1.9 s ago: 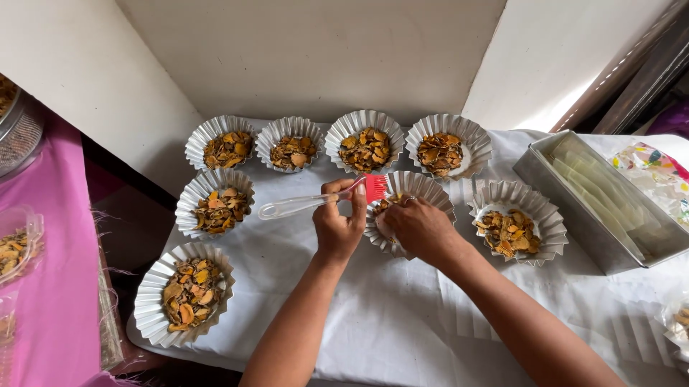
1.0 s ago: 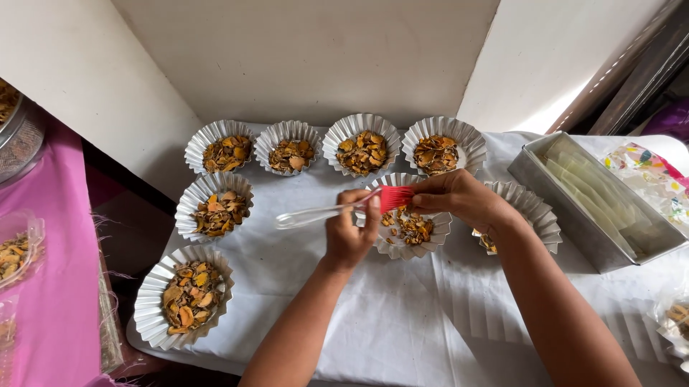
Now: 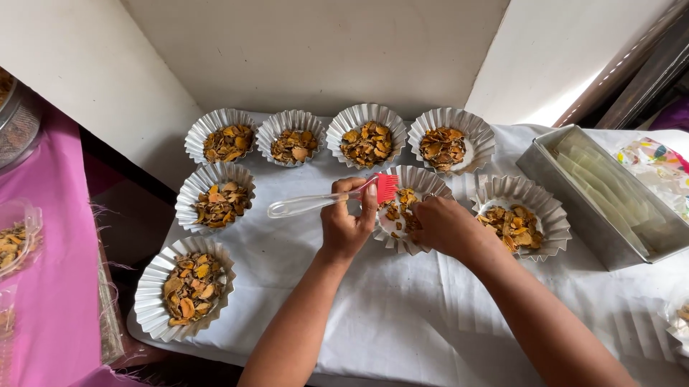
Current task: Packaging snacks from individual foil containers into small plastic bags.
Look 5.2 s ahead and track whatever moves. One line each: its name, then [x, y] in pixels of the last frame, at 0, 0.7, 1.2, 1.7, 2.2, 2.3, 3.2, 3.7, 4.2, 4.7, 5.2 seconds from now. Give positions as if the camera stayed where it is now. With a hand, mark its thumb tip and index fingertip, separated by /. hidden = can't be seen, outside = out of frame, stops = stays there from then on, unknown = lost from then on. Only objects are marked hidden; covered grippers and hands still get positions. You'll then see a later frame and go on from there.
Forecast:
red silicone brush with clear handle: [334, 199] [352, 202] [338, 196] [392, 205] [357, 185] [342, 180] [339, 194] [342, 189] [347, 185] [359, 191] [344, 200]
left hand: [373, 187]/[365, 184] [384, 195]/[378, 192] [377, 191]/[369, 184] [415, 213]/[413, 206] [384, 199]/[381, 195] [375, 189]/[371, 188] [377, 186]/[371, 180] [376, 186]/[369, 179] [368, 188]/[364, 189] [389, 188]/[384, 186] [382, 191]/[376, 184]
right hand: [418, 233]/[426, 227] [416, 192]/[418, 182] [459, 190]/[463, 180] [500, 191]/[489, 183] [407, 218]/[402, 193] [400, 223]/[399, 191] [422, 188]/[416, 183] [476, 188]/[475, 182] [487, 195]/[504, 197] [404, 222]/[411, 202] [413, 193]/[408, 189]

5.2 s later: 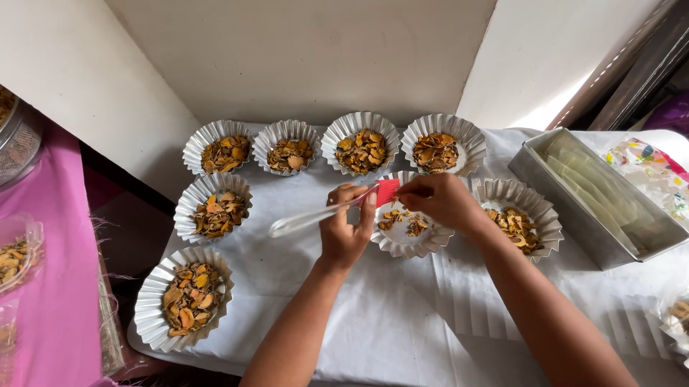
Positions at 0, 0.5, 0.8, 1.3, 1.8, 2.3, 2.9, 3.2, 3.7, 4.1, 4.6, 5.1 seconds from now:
red silicone brush with clear handle: [336, 210] [341, 215] [339, 200] [368, 202] [336, 192] [320, 191] [341, 197] [333, 200] [354, 199] [359, 199] [354, 199] [341, 202]
left hand: [373, 199]/[367, 193] [374, 204]/[369, 201] [371, 198]/[365, 194] [396, 213]/[393, 207] [369, 194]/[366, 192] [356, 186]/[352, 184] [371, 195]/[368, 190] [366, 192]/[362, 188] [386, 204]/[388, 199] [392, 212]/[392, 210] [377, 200]/[373, 202] [373, 193]/[366, 187]
right hand: [405, 200]/[400, 197] [403, 194]/[400, 190] [475, 194]/[477, 195] [521, 200]/[502, 200] [433, 196]/[433, 189] [395, 217]/[395, 218] [414, 185]/[408, 183] [412, 187]/[409, 184] [502, 202]/[496, 202] [519, 202]/[503, 203] [483, 188]/[472, 182] [411, 233]/[408, 222]

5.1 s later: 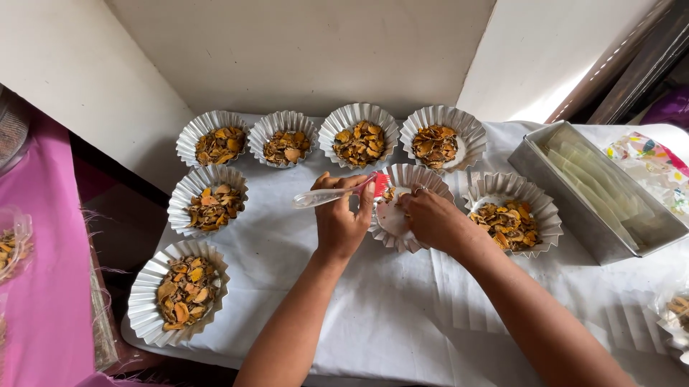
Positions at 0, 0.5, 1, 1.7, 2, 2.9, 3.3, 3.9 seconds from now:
red silicone brush with clear handle: [341, 193] [333, 192] [335, 192] [341, 195] [340, 192] [352, 185] [345, 183] [322, 175]
left hand: [374, 184]/[366, 178] [368, 180]/[360, 175] [369, 180]/[361, 175] [374, 187]/[368, 183] [377, 191]/[374, 186] [381, 193]/[379, 190] [374, 186]/[370, 183] [349, 173]/[348, 171]
right hand: [411, 226]/[408, 214] [400, 212]/[393, 204] [404, 209]/[403, 205] [412, 184]/[409, 178] [471, 187]/[467, 181] [532, 192]/[514, 188] [471, 184]/[463, 180] [377, 212]/[395, 201]

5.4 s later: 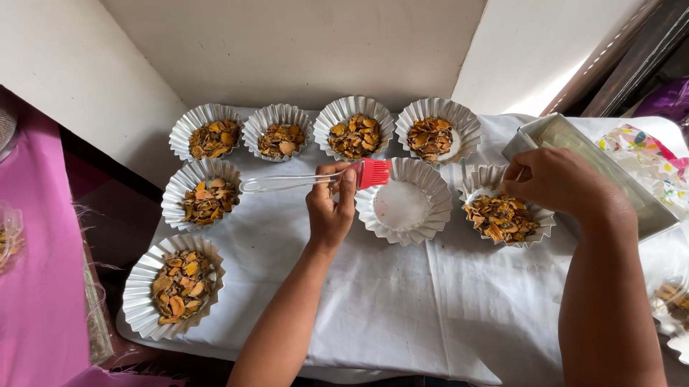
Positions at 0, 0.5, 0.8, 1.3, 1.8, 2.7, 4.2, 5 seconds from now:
red silicone brush with clear handle: [317, 180] [295, 106] [165, 201] [187, 234] [188, 242] stops
fluted foil tin: [404, 201] [404, 201] [404, 201] [404, 201] [404, 201] [519, 265] [554, 262] [554, 262]
fluted foil tin of dried snacks: [507, 206] [507, 206] [507, 206] [507, 206] [505, 205] [509, 188] [389, 193] [391, 195]
small clear plastic bag: hidden hidden hidden hidden hidden hidden [584, 162] [440, 189]
left hand: [349, 175]/[348, 168] [305, 146]/[307, 133] [179, 216]/[161, 209] [193, 238]/[168, 234] [335, 242]/[328, 222] [471, 318]/[500, 294] [377, 188]/[380, 181] [403, 234]/[392, 198]
right hand: [508, 188]/[512, 189] [500, 187]/[503, 171] [514, 184]/[514, 163] [532, 180]/[530, 160] [487, 238]/[503, 229] [518, 241]/[512, 235] [599, 161]/[597, 173] [482, 184]/[482, 184]

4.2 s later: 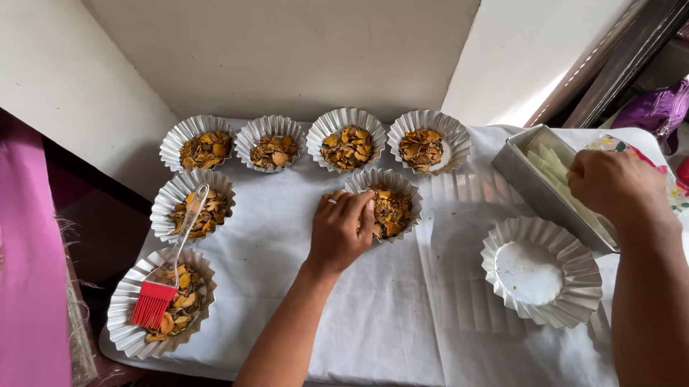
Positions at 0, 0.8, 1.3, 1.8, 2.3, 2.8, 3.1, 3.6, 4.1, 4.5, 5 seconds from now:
small clear plastic bag: [568, 174] [432, 201] [432, 206] [435, 198] [421, 203] [446, 195] [445, 195] [439, 197] [425, 201] [416, 201] [414, 201]
left hand: [371, 201]/[373, 194] [397, 245]/[385, 211] [410, 238]/[411, 222] [415, 257]/[417, 206] [394, 225]/[399, 191] [389, 213]/[385, 192] [392, 223]/[386, 203] [389, 201]/[389, 182] [389, 184]/[394, 173] [396, 184]/[402, 171] [397, 183]/[408, 176]
right hand: [582, 173]/[581, 184] [473, 196]/[472, 196] [387, 241]/[462, 155] [410, 218]/[450, 165] [408, 220]/[426, 174] [430, 214]/[445, 164] [430, 217]/[444, 164] [426, 222]/[438, 170] [406, 223]/[429, 170] [401, 227]/[427, 172] [398, 226]/[427, 172]

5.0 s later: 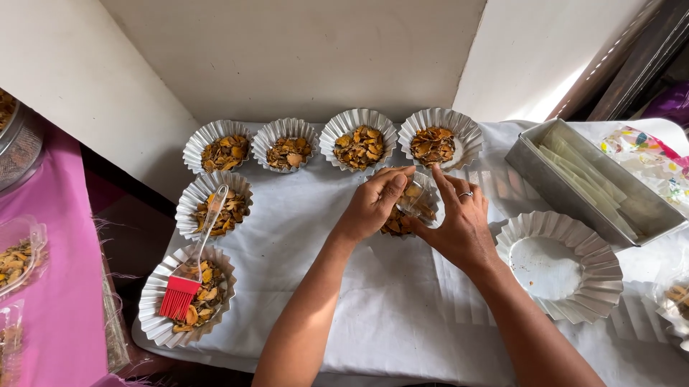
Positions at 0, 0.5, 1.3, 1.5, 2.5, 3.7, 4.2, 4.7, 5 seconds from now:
small clear plastic bag: [423, 197] [425, 194] [447, 193] [446, 193] [440, 195] [428, 197] [429, 196] [453, 187] [450, 186]
left hand: [404, 179]/[415, 171] [395, 175]/[414, 160] [409, 220]/[395, 197] [409, 221]/[396, 203] [394, 200]/[391, 199] [407, 182]/[411, 178] [412, 185]/[415, 177] [392, 209]/[396, 194] [383, 217]/[382, 198]
right hand: [407, 222]/[436, 167] [411, 217]/[443, 158] [437, 218]/[451, 163] [437, 217]/[449, 162] [436, 218]/[446, 163] [416, 221]/[437, 164] [419, 218]/[442, 165] [434, 206]/[476, 150] [430, 209]/[469, 150]

